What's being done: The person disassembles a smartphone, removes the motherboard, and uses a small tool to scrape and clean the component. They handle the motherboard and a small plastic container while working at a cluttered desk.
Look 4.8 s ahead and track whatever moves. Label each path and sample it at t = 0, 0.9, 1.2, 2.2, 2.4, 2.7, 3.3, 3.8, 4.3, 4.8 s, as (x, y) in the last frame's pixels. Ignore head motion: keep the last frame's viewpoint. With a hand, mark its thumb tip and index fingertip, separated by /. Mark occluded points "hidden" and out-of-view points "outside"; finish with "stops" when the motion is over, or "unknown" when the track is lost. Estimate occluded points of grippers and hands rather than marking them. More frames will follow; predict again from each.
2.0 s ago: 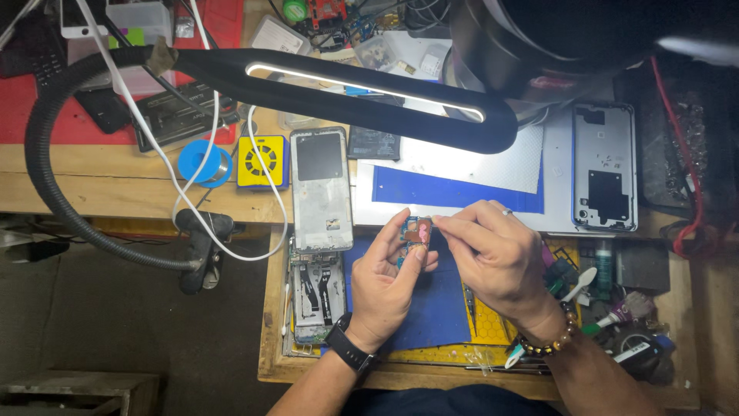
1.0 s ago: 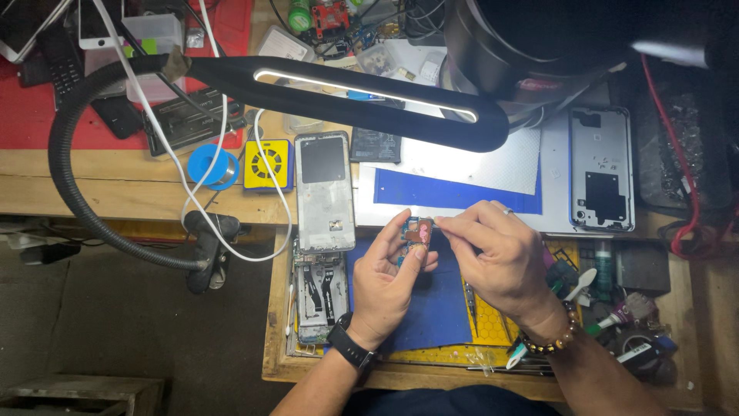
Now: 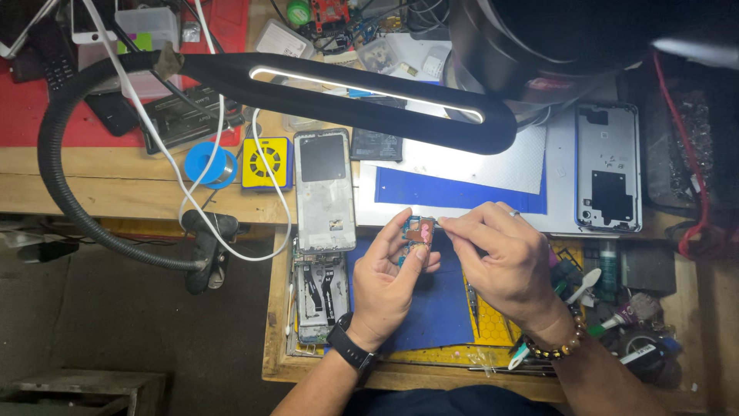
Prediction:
blue phone motherboard with copper shield: (418, 236) (414, 233) (415, 234) (414, 235) (416, 236) (405, 240) (403, 259) (392, 241) (421, 238) (403, 242)
metal scalpel with dark blade: (440, 224) (439, 222) (439, 223) (439, 224) (439, 224) (431, 226) (415, 230) (426, 210) (438, 223) hidden
left hand: (422, 249)/(411, 209) (421, 248)/(409, 208) (420, 248)/(409, 208) (421, 249)/(408, 209) (420, 251)/(408, 210) (414, 257)/(401, 214) (401, 274)/(403, 232) (399, 255)/(390, 214) (427, 253)/(418, 212) (411, 257)/(400, 217)
right hand: (454, 233)/(445, 221) (453, 231)/(444, 219) (453, 232)/(445, 220) (452, 232)/(445, 221) (453, 233)/(443, 221) (463, 229)/(450, 202) (436, 245)/(425, 229) (444, 228)/(433, 210) (452, 230)/(447, 218) (441, 238)/(435, 223)

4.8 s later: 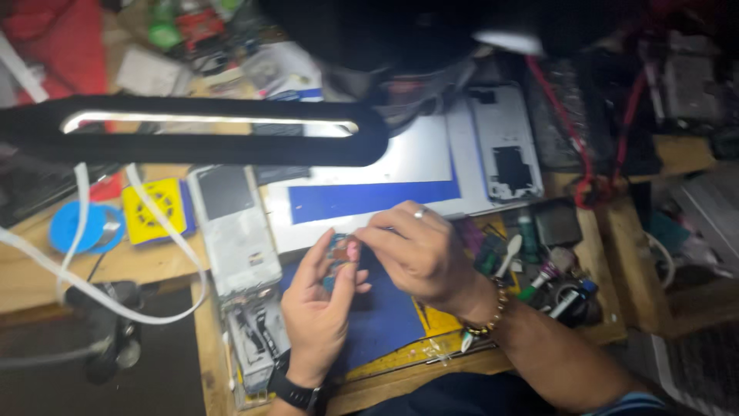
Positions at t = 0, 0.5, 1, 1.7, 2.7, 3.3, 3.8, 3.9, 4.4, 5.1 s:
blue phone motherboard with copper shield: (341, 253) (332, 257) (335, 254) (353, 247) (341, 251) (343, 268) (345, 272) (335, 267) (331, 265) (354, 260)
metal scalpel with dark blade: hidden hidden hidden (362, 229) hidden hidden (349, 248) (339, 250) (338, 270) (355, 256)
left hand: (352, 267)/(332, 229) (342, 271)/(320, 232) (343, 269)/(321, 230) (360, 260)/(341, 221) (348, 265)/(329, 226) (347, 282)/(341, 236) (347, 288)/(344, 242) (339, 284)/(333, 239) (335, 285)/(326, 240) (356, 280)/(350, 237)
right hand: (374, 242)/(363, 230) (365, 243)/(357, 231) (365, 242)/(358, 230) (373, 234)/(365, 225) (374, 236)/(359, 220) (366, 258)/(371, 244) (358, 259)/(359, 250) (356, 267)/(359, 257) (465, 277)/(471, 266) (412, 250)/(407, 234)

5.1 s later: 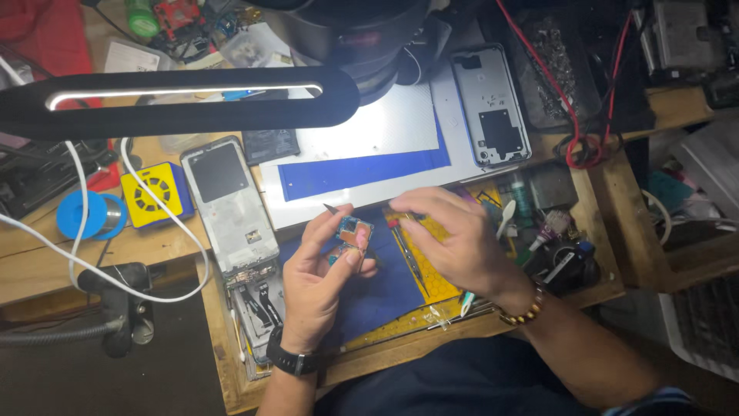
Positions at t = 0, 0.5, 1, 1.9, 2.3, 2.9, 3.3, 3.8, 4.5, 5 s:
blue phone motherboard with copper shield: (352, 236) (345, 238) (344, 239) (344, 240) (353, 237) (353, 235) (353, 235) (353, 233) (366, 245) (352, 221)
metal scalpel with dark blade: (352, 231) (350, 237) (347, 239) (347, 239) (351, 234) (355, 236) (354, 236) (356, 235) (366, 222) (393, 201)
left hand: (355, 254)/(346, 213) (349, 253)/(342, 212) (347, 254)/(338, 214) (348, 255)/(339, 215) (354, 253)/(345, 213) (356, 251)/(347, 210) (356, 251)/(347, 211) (355, 250)/(347, 209) (372, 261)/(367, 218) (361, 235)/(343, 199)
right hand: (407, 221)/(400, 205) (490, 221)/(492, 213) (617, 82)/(629, 60) (595, 71)/(614, 40) (598, 74)/(613, 44) (600, 77)/(615, 50) (587, 80)/(610, 48) (604, 71)/(628, 38) (380, 234)/(362, 215) (403, 207)/(388, 192)

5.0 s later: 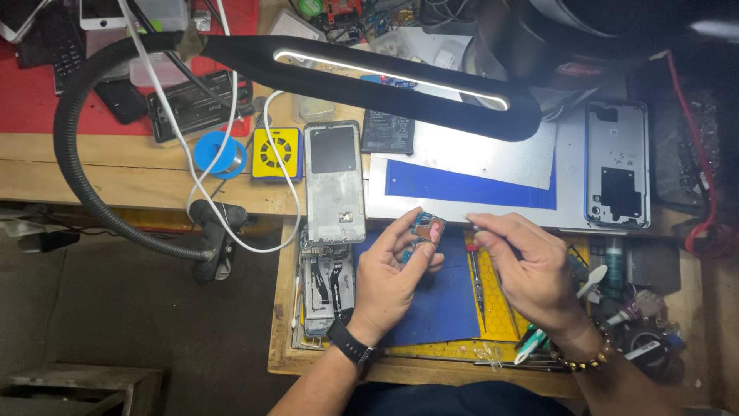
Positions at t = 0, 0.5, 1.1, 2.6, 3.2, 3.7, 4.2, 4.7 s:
metal scalpel with dark blade: (475, 226) (450, 225) stops
right hand: (482, 236)/(472, 216) (459, 234)/(453, 216) stops

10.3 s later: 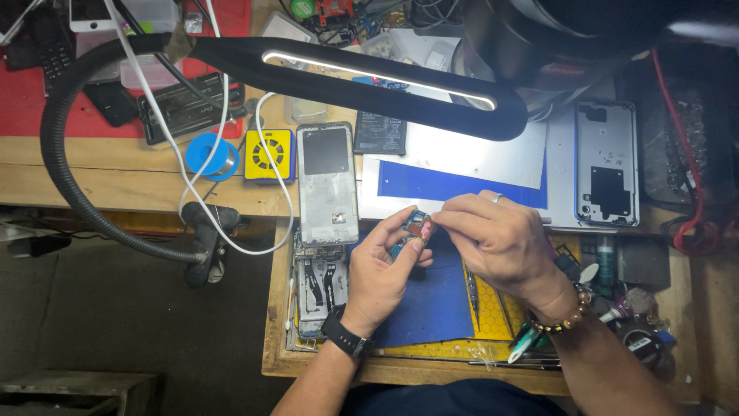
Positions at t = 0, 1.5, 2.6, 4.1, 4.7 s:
metal scalpel with dark blade: (431, 217) (432, 216) (483, 184) (492, 183) (492, 183)
left hand: (420, 241)/(415, 207) (421, 241)/(415, 206) (408, 245)/(399, 210) (421, 243)/(417, 209) (422, 246)/(420, 212)
right hand: (447, 228)/(440, 216) (446, 225)/(439, 214) (463, 199)/(448, 181) (436, 233)/(444, 223) (435, 227)/(444, 229)

